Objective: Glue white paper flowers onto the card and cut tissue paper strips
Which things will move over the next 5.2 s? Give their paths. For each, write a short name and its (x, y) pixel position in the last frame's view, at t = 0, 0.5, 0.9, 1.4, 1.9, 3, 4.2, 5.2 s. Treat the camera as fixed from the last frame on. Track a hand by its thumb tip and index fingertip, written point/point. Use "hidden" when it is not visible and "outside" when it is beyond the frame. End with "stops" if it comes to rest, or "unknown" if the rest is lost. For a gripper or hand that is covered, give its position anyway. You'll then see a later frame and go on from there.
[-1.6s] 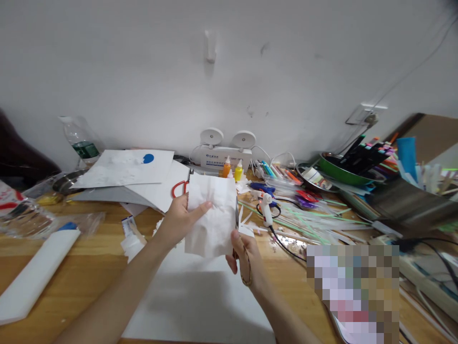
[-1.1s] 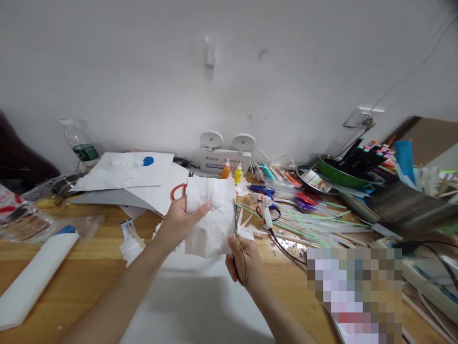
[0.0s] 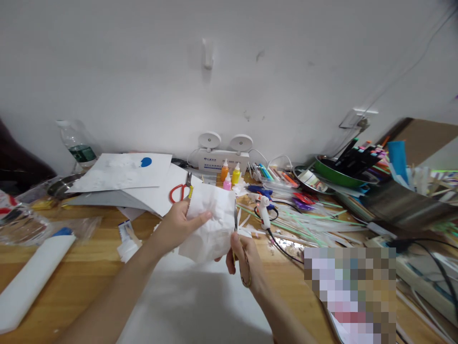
white tissue paper sheet: (209, 223) (207, 223) (210, 226) (207, 229) (210, 234) (204, 224) (190, 205) (189, 203)
gold-handled scissors: (239, 245) (237, 243) (239, 241) (237, 241) (241, 243) (237, 239) (226, 257) (226, 257)
left hand: (212, 213)/(211, 214) (211, 214)/(209, 214) (212, 215)/(209, 217) (210, 212)/(204, 221) (215, 217)/(216, 220) (206, 206)/(208, 208) (184, 187)/(185, 182) (183, 188)/(183, 182)
right hand: (231, 232)/(218, 261) (231, 230)/(226, 263) (232, 230)/(232, 261) (228, 232)/(229, 261) (234, 232)/(231, 260) (234, 232)/(225, 256) (218, 247)/(206, 262) (215, 246)/(211, 267)

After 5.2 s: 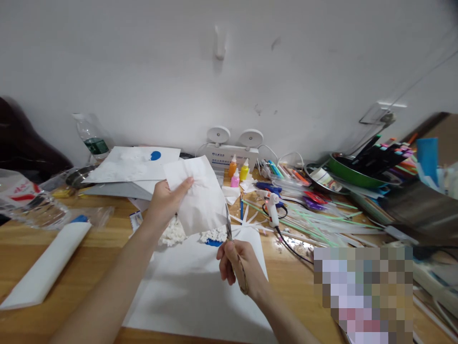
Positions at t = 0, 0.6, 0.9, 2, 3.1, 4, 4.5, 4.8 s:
white tissue paper sheet: (198, 196) (197, 195) (196, 195) (203, 202) (210, 210) stops
left hand: (193, 181)/(192, 176) (192, 180)/(191, 175) (193, 180)/(192, 175) (200, 186)/(201, 183) (213, 194)/(211, 196) (211, 194)/(209, 194) (209, 192)/(208, 193) (213, 195)/(213, 198)
right hand: (224, 240)/(219, 260) (221, 241)/(220, 260) (222, 242)/(219, 262) (224, 238)/(222, 258) (230, 237)/(224, 256) (231, 235)/(224, 256) (229, 236)/(226, 256) (234, 237)/(225, 258)

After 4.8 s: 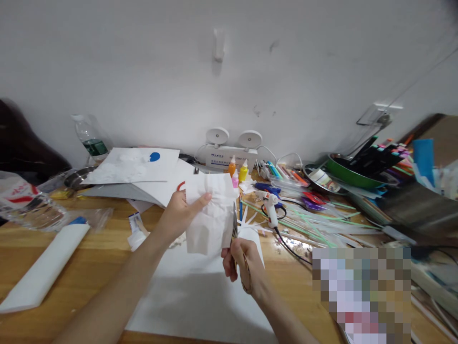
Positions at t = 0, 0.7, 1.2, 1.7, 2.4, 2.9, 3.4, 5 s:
white tissue paper sheet: (210, 212) (214, 217) (212, 221) (212, 220) (212, 219) (212, 221) (215, 222) hidden
left hand: (212, 196)/(211, 199) (217, 201)/(217, 206) (219, 204)/(218, 204) (219, 204)/(217, 206) (215, 202)/(214, 204) (215, 201)/(211, 209) (220, 207)/(221, 211) unknown
right hand: (232, 238)/(224, 259) (234, 235)/(226, 263) (232, 236)/(230, 261) (232, 233)/(233, 265) (230, 233)/(232, 266) (232, 234)/(229, 265) (234, 231)/(231, 263) (234, 231)/(234, 265)

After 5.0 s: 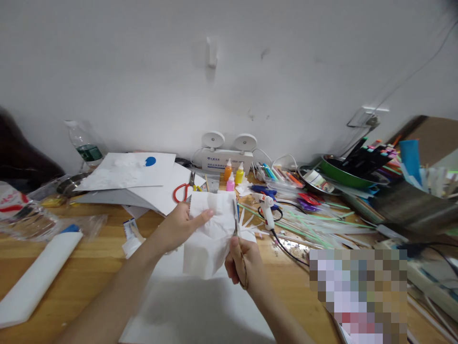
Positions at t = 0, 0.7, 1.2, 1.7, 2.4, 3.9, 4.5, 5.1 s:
white tissue paper sheet: hidden (210, 233) (210, 233) (194, 209) (189, 202) (188, 203) (188, 203) (194, 210)
gold-handled scissors: (240, 247) (240, 247) (239, 246) (235, 249) (228, 261) (227, 258) stops
right hand: (230, 235)/(231, 270) (230, 235)/(233, 268) (228, 235)/(232, 267) (230, 240)/(216, 255) (219, 253)/(207, 266) (216, 250)/(214, 270) (213, 252)/(215, 270) (220, 250)/(215, 272)

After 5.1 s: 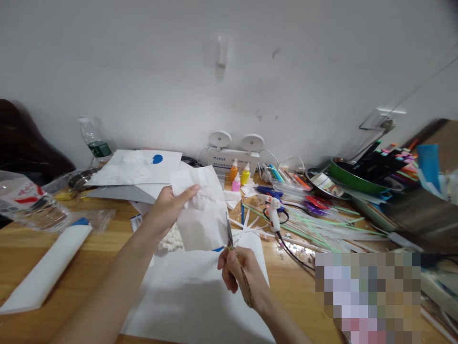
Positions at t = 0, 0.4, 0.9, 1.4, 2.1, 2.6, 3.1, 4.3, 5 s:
white tissue paper sheet: (202, 208) (204, 211) (202, 209) (203, 209) (209, 217) (208, 215) (209, 216) (211, 222) (212, 222)
gold-handled scissors: (235, 257) (236, 257) (235, 254) (234, 254) (237, 255) (236, 253) (238, 252) (240, 252) (241, 249)
left hand: (200, 187)/(201, 187) (204, 188)/(205, 191) (199, 187)/(201, 185) (200, 189)/(201, 187) (210, 197)/(204, 203) (209, 197)/(205, 200) (211, 199)/(206, 202) (217, 203)/(216, 211) (217, 203)/(215, 207)
right hand: (227, 250)/(220, 270) (230, 247)/(221, 268) (226, 247)/(223, 267) (226, 247)/(223, 270) (230, 244)/(223, 268) (227, 245)/(224, 265) (230, 242)/(224, 266) (229, 241)/(230, 275) (231, 239)/(234, 275)

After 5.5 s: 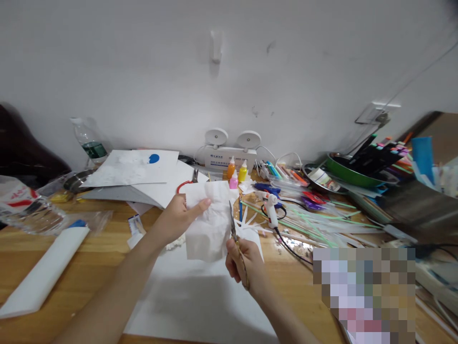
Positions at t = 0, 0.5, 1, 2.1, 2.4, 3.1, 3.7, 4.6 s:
white tissue paper sheet: (208, 221) (208, 222) hidden (214, 227) (213, 228) (214, 230) (214, 236) (203, 221)
right hand: (227, 237)/(232, 272) (226, 237)/(231, 272) (232, 236)/(232, 272) (233, 233)/(240, 268) (231, 234)/(239, 270) (233, 233)/(236, 270) (233, 234)/(237, 265) (237, 235)/(225, 251)

